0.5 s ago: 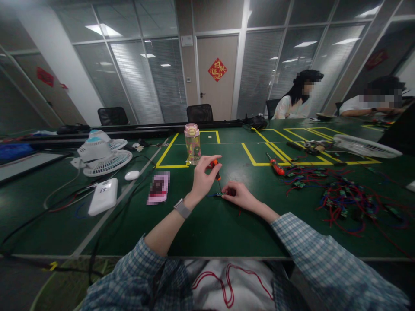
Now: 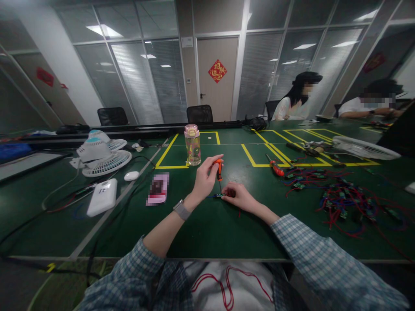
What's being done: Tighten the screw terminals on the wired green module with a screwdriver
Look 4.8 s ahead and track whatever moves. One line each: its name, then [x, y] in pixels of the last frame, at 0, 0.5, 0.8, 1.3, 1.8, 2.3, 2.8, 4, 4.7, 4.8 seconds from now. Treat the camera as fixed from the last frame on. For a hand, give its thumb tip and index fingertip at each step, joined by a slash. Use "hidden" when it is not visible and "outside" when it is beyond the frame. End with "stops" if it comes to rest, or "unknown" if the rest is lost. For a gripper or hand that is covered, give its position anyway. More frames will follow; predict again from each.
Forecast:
left hand: [219, 164]/[224, 156] [220, 165]/[226, 160] [226, 169]/[229, 164] [219, 165]/[226, 159] stops

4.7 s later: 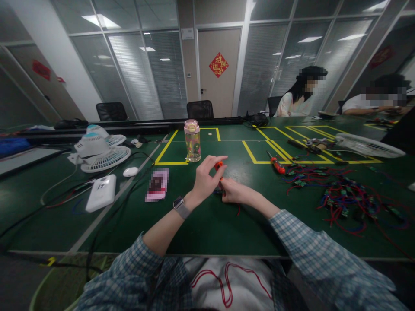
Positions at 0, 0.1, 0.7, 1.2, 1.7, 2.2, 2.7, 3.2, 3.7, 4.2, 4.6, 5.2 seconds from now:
left hand: [225, 166]/[228, 158] [224, 166]/[227, 157] [224, 165]/[227, 158] [223, 166]/[227, 159] [227, 168]/[228, 158] [226, 167]/[227, 158] [224, 166]/[226, 156] [224, 166]/[226, 158] [221, 163]/[222, 156] [221, 163]/[222, 156] [222, 165]/[219, 160] [220, 164]/[222, 153]

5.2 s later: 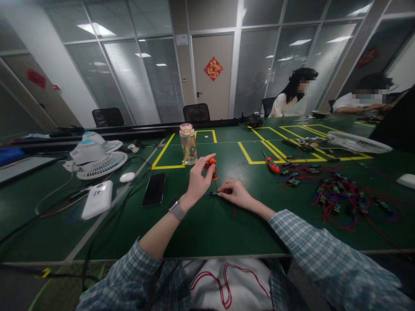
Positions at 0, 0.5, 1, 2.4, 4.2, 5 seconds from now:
right hand: [219, 195]/[217, 194] [219, 194]/[217, 194] [219, 195]/[217, 194] [210, 205]/[212, 208] [304, 238]/[289, 227] [220, 196]/[218, 193]

